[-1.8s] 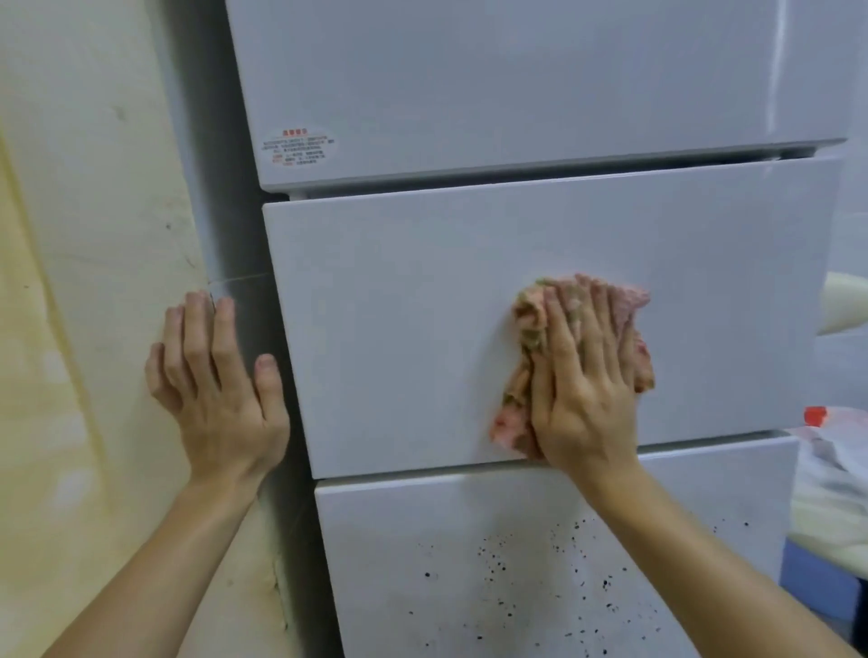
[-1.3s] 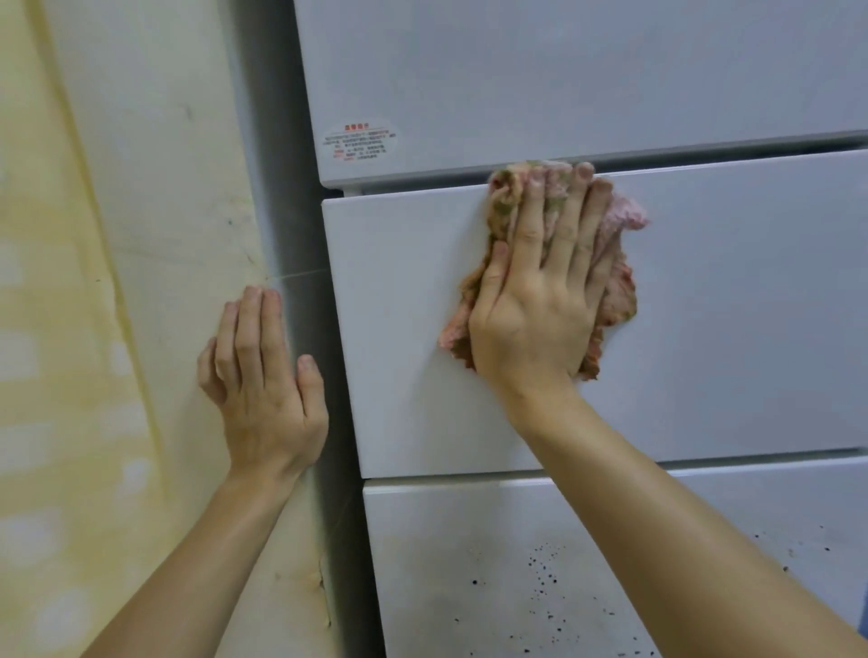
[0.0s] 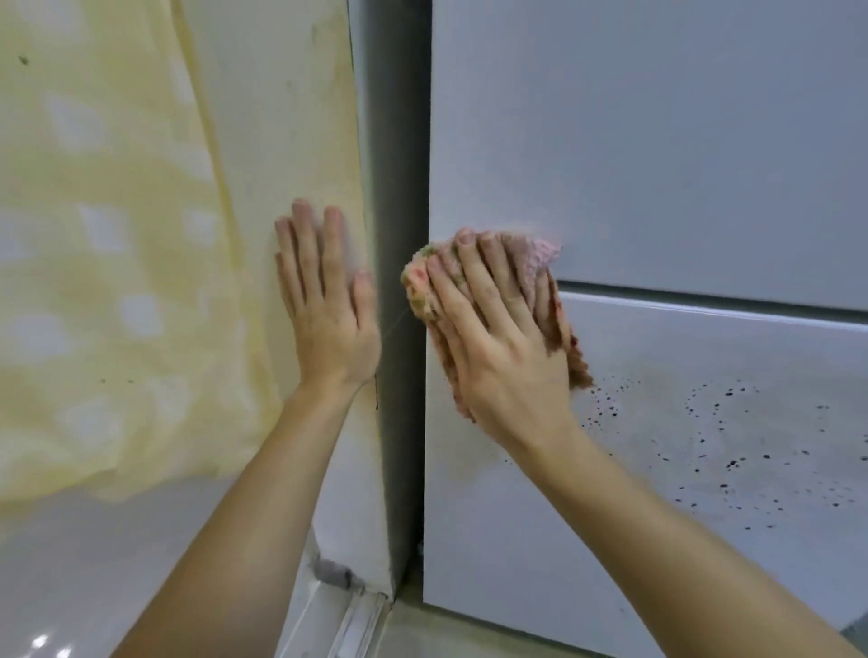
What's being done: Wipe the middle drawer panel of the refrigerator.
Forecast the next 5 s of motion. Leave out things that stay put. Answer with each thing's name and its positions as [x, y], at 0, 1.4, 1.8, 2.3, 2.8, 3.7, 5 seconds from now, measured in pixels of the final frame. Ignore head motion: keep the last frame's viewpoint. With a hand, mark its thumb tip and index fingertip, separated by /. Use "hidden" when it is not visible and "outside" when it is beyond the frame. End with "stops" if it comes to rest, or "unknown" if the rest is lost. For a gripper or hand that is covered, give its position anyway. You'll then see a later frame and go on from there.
pink leaf-patterned cleaning cloth: [495, 309] [484, 409] [480, 402] [454, 410] [450, 405] [467, 397] [539, 471]
left hand: [352, 265]/[321, 214] [367, 286]/[335, 237] [369, 293]/[335, 246] [373, 313]/[337, 267] [372, 343]/[342, 301] [372, 345]/[343, 306] [467, 389]/[462, 340]
right hand: [456, 307]/[454, 246] [449, 413]/[457, 374] [461, 403]/[455, 361] [425, 414]/[421, 378] [430, 418]/[419, 365] [448, 415]/[442, 365] [504, 480]/[515, 442]

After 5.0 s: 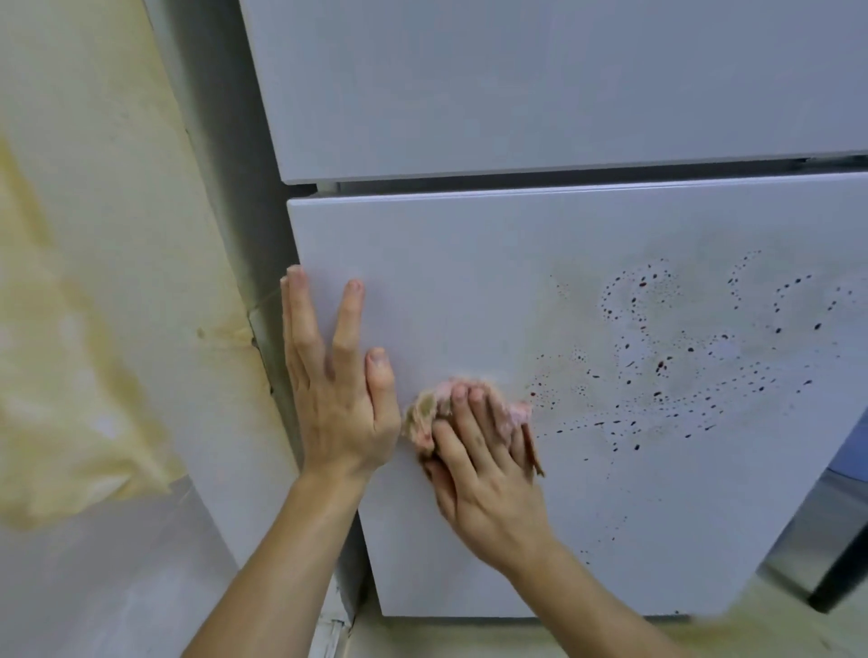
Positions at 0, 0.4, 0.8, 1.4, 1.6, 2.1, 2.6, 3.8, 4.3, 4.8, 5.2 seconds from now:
pink leaf-patterned cleaning cloth: [471, 425] [563, 301] [536, 392] [603, 249] [591, 300] [600, 406] [634, 375] [681, 403] [725, 311] [778, 362] [792, 352]
left hand: [366, 337]/[350, 278] [404, 343]/[385, 280] [417, 329]/[394, 271] [426, 334]/[416, 268] [438, 335]/[423, 269] [475, 367]/[462, 308] [506, 351]/[492, 291] [567, 336]/[531, 269] [584, 339]/[554, 270] [622, 351]/[605, 275] [625, 346]/[607, 276]
right hand: [435, 444]/[439, 397] [536, 304]/[559, 231] [496, 405]/[507, 352] [568, 258]/[614, 180] [553, 314]/[595, 247] [568, 422]/[577, 362] [596, 397]/[619, 334] [634, 417]/[661, 365] [699, 315]/[727, 259] [726, 365]/[779, 304] [747, 349]/[808, 289]

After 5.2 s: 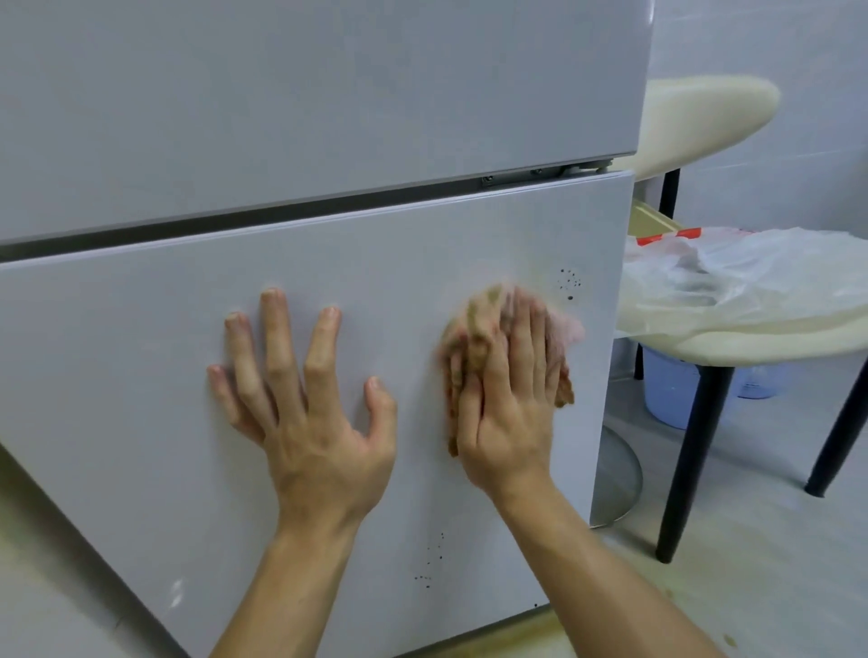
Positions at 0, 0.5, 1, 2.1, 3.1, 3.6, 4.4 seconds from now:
pink leaf-patterned cleaning cloth: [507, 355] [535, 322] [553, 417] [586, 318] [573, 303] [473, 489] [393, 512]
left hand: [364, 376]/[321, 311] [392, 370]/[361, 311] [398, 363]/[374, 306] [397, 367]/[372, 306] [391, 377]/[361, 316] [372, 393]/[339, 332] [235, 426]/[205, 363]
right hand: [477, 358]/[505, 296] [504, 336]/[543, 268] [528, 425]/[565, 371] [587, 309]/[634, 268] [557, 306]/[602, 262] [455, 506]/[433, 471] [406, 523]/[342, 501]

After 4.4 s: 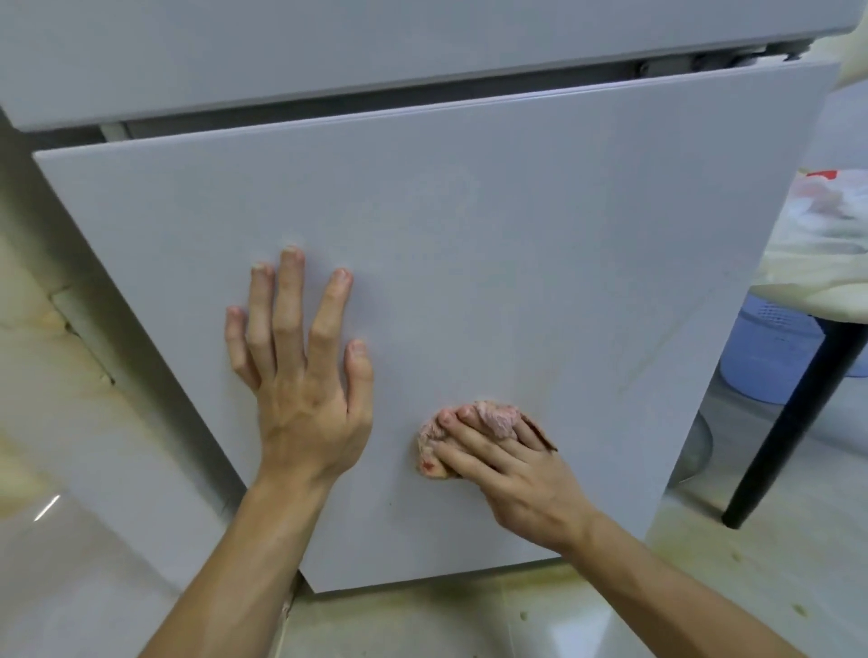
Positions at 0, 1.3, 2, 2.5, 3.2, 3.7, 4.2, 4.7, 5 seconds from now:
pink leaf-patterned cleaning cloth: [481, 438] [422, 219] [359, 266] [271, 418] [190, 367] [326, 313] [391, 425] [525, 207] [476, 428]
left hand: [348, 334]/[327, 265] [246, 348]/[195, 280] [203, 367]/[139, 284] [120, 353]/[39, 274] [113, 364]/[21, 284] [122, 360]/[52, 281] [235, 353]/[196, 286] [301, 354]/[260, 278] [357, 354]/[327, 275]
right hand: [490, 451]/[436, 421] [388, 224]/[420, 155] [353, 243]/[346, 186] [303, 427]/[220, 403] [213, 377]/[145, 353] [359, 319]/[292, 275] [407, 427]/[355, 416] [560, 207]/[529, 154] [504, 423]/[463, 418]

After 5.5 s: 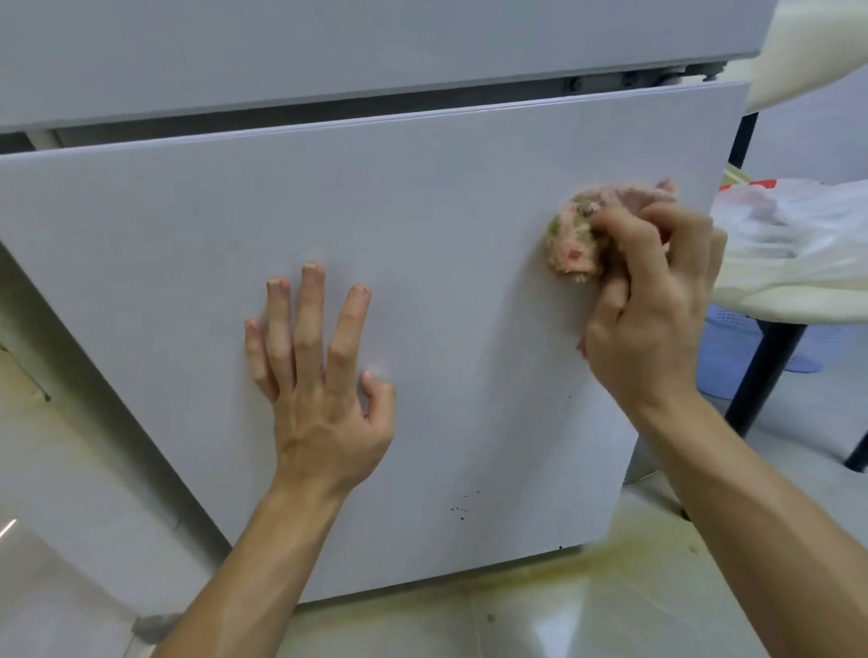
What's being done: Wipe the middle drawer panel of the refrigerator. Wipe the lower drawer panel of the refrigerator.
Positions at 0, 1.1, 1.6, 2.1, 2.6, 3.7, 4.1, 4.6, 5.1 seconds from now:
pink leaf-patterned cleaning cloth: [608, 241] [611, 420] [540, 429] [417, 459] [416, 461] [388, 515] [400, 497] [407, 493] [351, 572]
left hand: [356, 366]/[347, 277] [470, 354]/[471, 271] [533, 415]/[522, 371] [400, 424]/[410, 420] [353, 486]/[369, 404] [366, 520]/[395, 434] [374, 510]/[397, 498] [358, 509]/[362, 494] [357, 530]/[382, 482]
right hand: [631, 277]/[601, 221] [596, 430]/[592, 402] [531, 422]/[558, 366] [452, 445]/[459, 419] [452, 377]/[446, 354] [396, 441]/[413, 452] [438, 343]/[428, 355] [465, 380]/[444, 371] [411, 536]/[410, 518]

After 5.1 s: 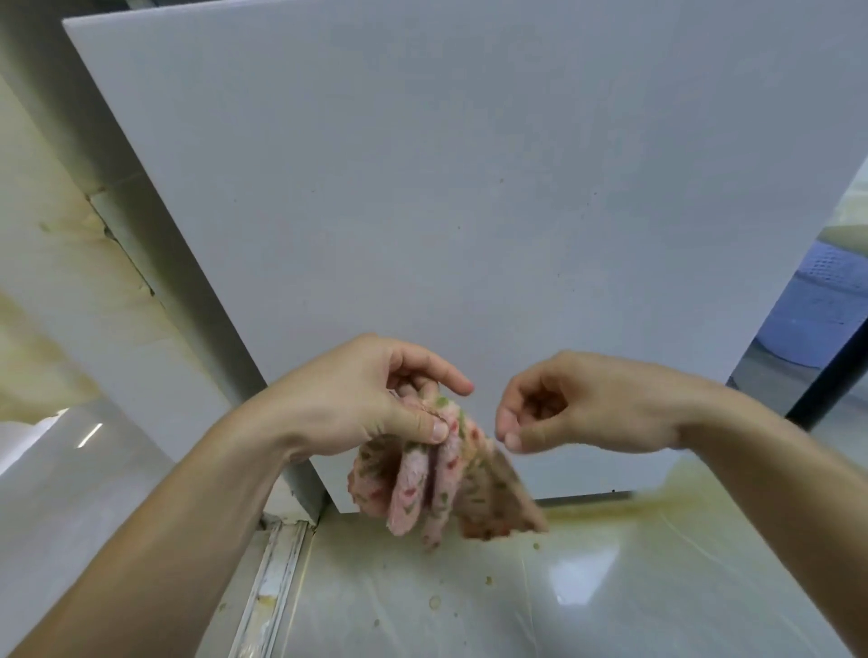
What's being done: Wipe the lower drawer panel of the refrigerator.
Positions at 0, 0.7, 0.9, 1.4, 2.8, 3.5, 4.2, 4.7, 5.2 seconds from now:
pink leaf-patterned cleaning cloth: [441, 475] [454, 460] [454, 454] [462, 449] [442, 442] [444, 340] [438, 361] [415, 367] [363, 333]
left hand: [446, 437]/[471, 395] [458, 409]/[444, 468] [451, 448]/[451, 465] [449, 450]/[446, 459] [449, 371]/[475, 356] [384, 313]/[384, 298] [380, 363]/[385, 305] [364, 320]/[364, 301] [311, 298]/[308, 288]
right hand: [499, 449]/[496, 433] [494, 414]/[489, 380] [517, 403]/[494, 376] [527, 336]/[510, 353] [494, 316]/[547, 418] [459, 292]/[488, 284] [476, 316]/[483, 273] [469, 315]/[467, 317] [366, 339]/[371, 314]

